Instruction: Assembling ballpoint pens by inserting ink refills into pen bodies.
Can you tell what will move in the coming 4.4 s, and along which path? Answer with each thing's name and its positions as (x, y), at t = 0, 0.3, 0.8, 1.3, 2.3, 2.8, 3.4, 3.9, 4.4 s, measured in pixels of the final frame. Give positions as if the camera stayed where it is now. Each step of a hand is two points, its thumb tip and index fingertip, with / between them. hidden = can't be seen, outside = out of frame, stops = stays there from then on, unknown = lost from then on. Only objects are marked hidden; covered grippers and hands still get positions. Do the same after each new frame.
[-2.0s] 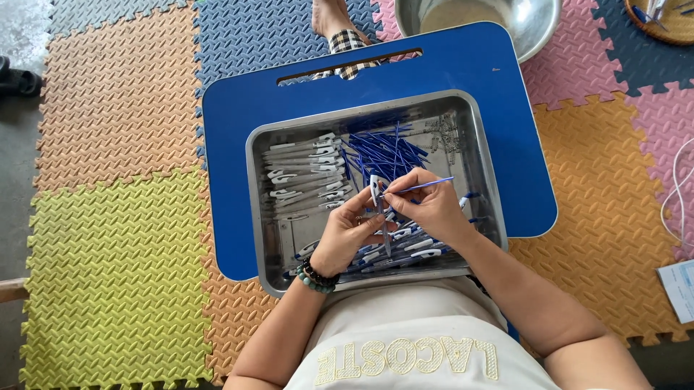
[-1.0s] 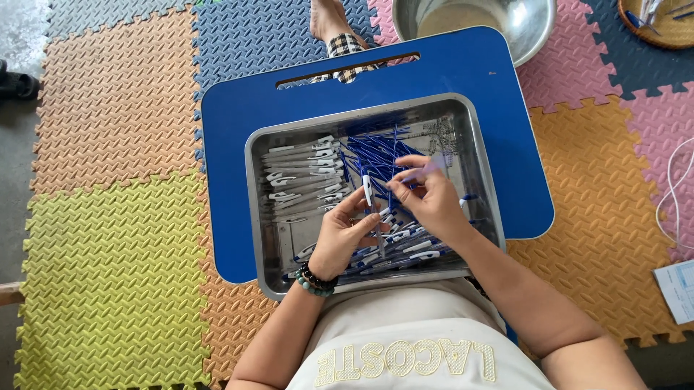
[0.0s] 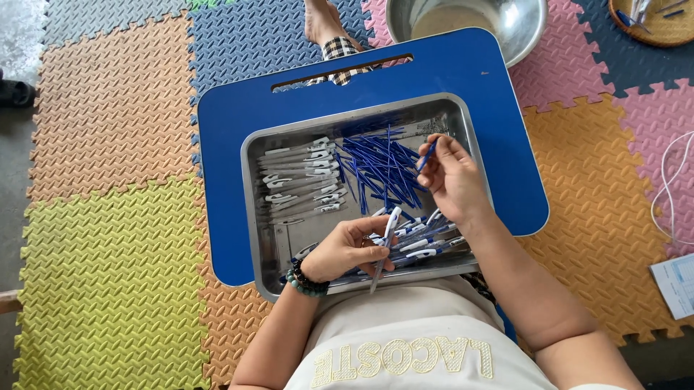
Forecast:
blue ink refill: (426, 157) (388, 156) (386, 177) (390, 189) (395, 184) (453, 141) (441, 149) (403, 186) (394, 187)
clear pen with white clip: (385, 248) (377, 236) (357, 231) (349, 237) (350, 235) (305, 193) (302, 189) hidden hidden
clear pen with white clip: hidden hidden hidden hidden hidden hidden hidden (343, 211) (344, 197)
left hand: (385, 254)/(393, 216) (377, 236)/(380, 197) (357, 216)/(370, 202) (352, 217)/(368, 204) (353, 214)/(366, 207) (318, 203)/(286, 186) (341, 242)/(339, 229) (359, 213)/(361, 203) (345, 197)/(324, 169)
right hand: (443, 137)/(431, 139) (393, 171)/(391, 173) (385, 191)/(372, 195) (396, 180)/(383, 183) (395, 180)/(388, 187) (442, 141)/(429, 136) (433, 147)/(416, 158) (386, 194)/(382, 194) (381, 199)/(377, 199)

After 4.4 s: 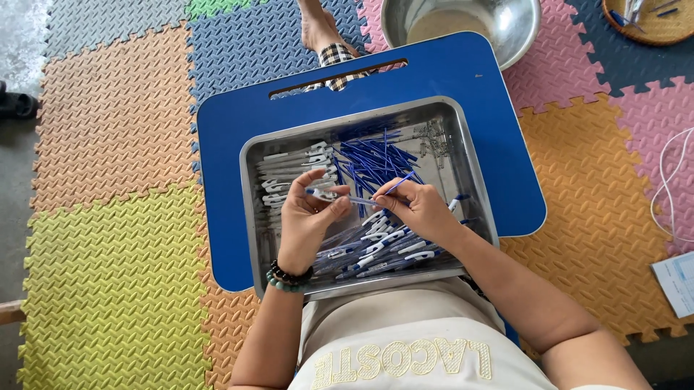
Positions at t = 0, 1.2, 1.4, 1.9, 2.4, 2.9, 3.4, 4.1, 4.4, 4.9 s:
blue ink refill: (393, 188) (406, 198) (407, 198) (403, 210) (397, 173) (386, 161) (409, 175) (387, 171) (388, 188) (396, 182)
clear pen with white clip: (343, 198) (373, 222) (373, 222) (373, 223) (374, 224) (382, 233) (383, 240) (373, 239) (356, 227) (343, 231)
left hand: (344, 199)/(323, 171) (381, 222)/(368, 184) (381, 222)/(369, 184) (381, 221)/(367, 185) (379, 221)/(373, 193) (389, 233)/(388, 205) (388, 240)/(389, 206) (373, 226)/(382, 220) (354, 206)/(372, 210) (346, 206)/(359, 210)
right hand: (379, 201)/(376, 200) (380, 210)/(388, 204) (380, 209)/(390, 204) (377, 212)/(384, 212) (393, 201)/(395, 155) (389, 180)/(391, 190) (419, 153)/(414, 158) (389, 184)/(387, 193) (388, 186)/(377, 195) (400, 173)/(385, 173)

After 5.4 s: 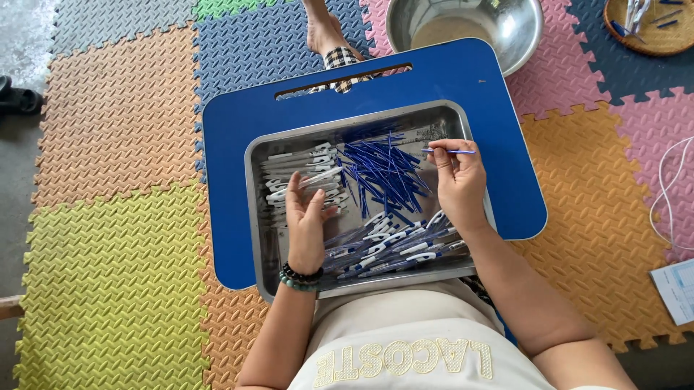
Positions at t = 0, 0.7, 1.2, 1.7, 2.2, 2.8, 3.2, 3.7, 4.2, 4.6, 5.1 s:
blue ink refill: (448, 151) (447, 152) (448, 152) (413, 186) (412, 197) (404, 220) (389, 172) (406, 182) (454, 156) (418, 182) (403, 176)
clear pen with white clip: (307, 182) (289, 177) stops
clear pen with white clip: hidden hidden hidden (373, 216) (377, 218) (375, 217) (377, 220) (386, 238) (383, 241) (378, 242) (379, 246)
left hand: (322, 191)/(299, 172) (355, 225)/(357, 221) (357, 231)/(365, 218) (372, 212)/(376, 192) (375, 214)/(379, 192) (376, 213)/(376, 192) (377, 216)/(377, 194) (387, 234)/(392, 211) (385, 237)/(391, 213) (379, 236)/(386, 212) (383, 232)/(382, 206)
right hand: (438, 148)/(434, 146) (438, 149)/(427, 148) (426, 159)/(432, 154) (386, 199)/(392, 192) (382, 207)/(386, 202) (380, 211)/(379, 208) (389, 198)/(395, 163) (415, 160)/(405, 167) (482, 140)/(467, 137) (426, 158)/(416, 164) (402, 175)/(399, 184)

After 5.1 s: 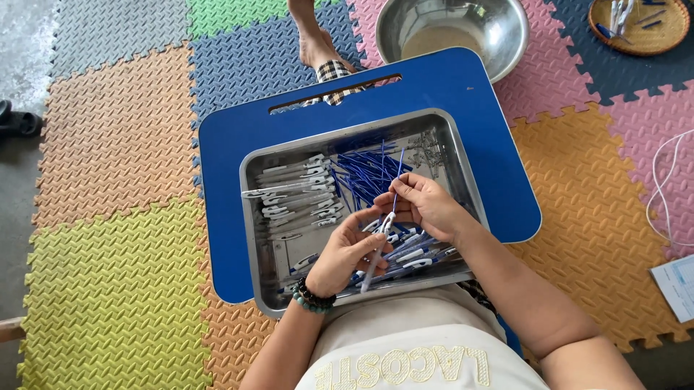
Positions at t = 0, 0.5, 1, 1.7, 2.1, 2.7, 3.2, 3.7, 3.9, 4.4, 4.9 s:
blue ink refill: (398, 181) (389, 201) (434, 150) (437, 149) (446, 150) (435, 162) (433, 167) (430, 168) (423, 173) (404, 192) (405, 198)
clear pen with white clip: (284, 188) (284, 188) (287, 187) (298, 182) hidden hidden hidden hidden hidden hidden hidden
clear pen with white clip: (376, 251) (355, 229) (297, 194) (299, 191) hidden hidden hidden hidden hidden hidden hidden
clear pen with white clip: hidden hidden hidden hidden hidden hidden (348, 228) (348, 205) (348, 202) (373, 218) (375, 219)
left hand: (380, 236)/(379, 211) (357, 215)/(367, 220) (289, 201)/(280, 190) (288, 209)/(305, 179) (322, 265)/(317, 247) (315, 266)/(314, 253) (335, 236)/(333, 222) (331, 198)/(329, 187) (336, 199)/(341, 185) (372, 218)/(368, 194) (374, 218)/(368, 194)
right hand: (397, 180)/(394, 188) (389, 191)/(388, 204) (434, 152)/(427, 155) (431, 153)/(427, 159) (440, 153)/(428, 164) (416, 167)/(415, 165) (410, 171)/(413, 170) (408, 173)/(410, 171) (396, 184)/(401, 180) (379, 206)/(380, 200) (375, 206)/(379, 201)

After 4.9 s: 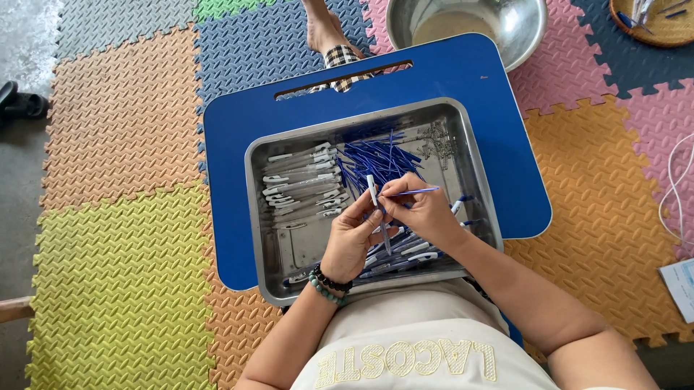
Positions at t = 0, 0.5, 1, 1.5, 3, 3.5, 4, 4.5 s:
blue ink refill: (411, 193) (412, 189) (419, 171) (392, 161) (388, 178) (401, 189) (420, 174) (443, 153)
clear pen with white clip: (380, 213) (377, 213) (376, 216) (387, 225) (378, 244) (365, 236) (326, 210) (311, 203)
left hand: (379, 212)/(373, 188) (374, 210)/(372, 187) (374, 211)/(371, 189) (387, 223)/(389, 202) (377, 238)/(380, 201) (366, 222)/(380, 221) (317, 209)/(323, 199) (316, 220)/(309, 214)
right hand: (380, 201)/(384, 196) (383, 199)/(387, 195) (400, 195)/(401, 156) (395, 175)/(395, 188) (392, 184)/(382, 190) (404, 175)/(401, 185) (426, 159)/(421, 166) (446, 144)/(437, 151)

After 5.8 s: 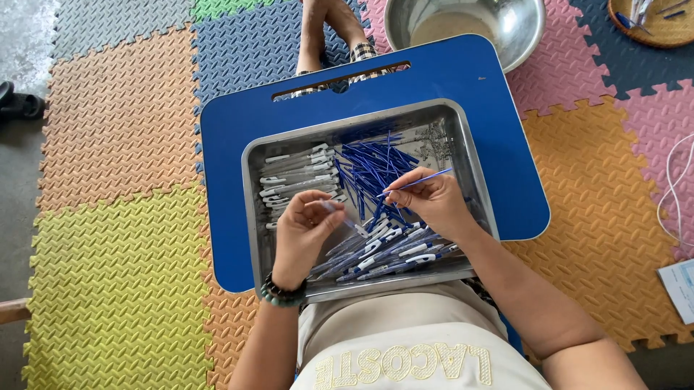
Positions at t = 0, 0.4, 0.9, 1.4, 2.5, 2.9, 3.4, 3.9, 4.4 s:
blue ink refill: (415, 182) (406, 188) (417, 190) (409, 213) (422, 188) (419, 180) (389, 166) (385, 188) (394, 191)
clear pen with white clip: (343, 218) (346, 203) (371, 236) (370, 223) (374, 231) (378, 242) (362, 249) (362, 239) (359, 247)
left hand: (342, 213)/(329, 196) (327, 198)/(319, 201) (377, 235)/(378, 210) (370, 222)/(365, 197) (377, 226)/(371, 201) (381, 240)/(382, 213) (366, 240)/(364, 200) (363, 222)/(373, 211) (362, 224)/(371, 219)
right hand: (390, 195)/(391, 188) (388, 203)/(388, 200) (383, 206)/(389, 197) (378, 220)/(390, 216) (393, 188)/(394, 176) (389, 189)/(387, 195) (386, 192)/(397, 155) (389, 195)/(374, 206) (396, 190)/(382, 192)

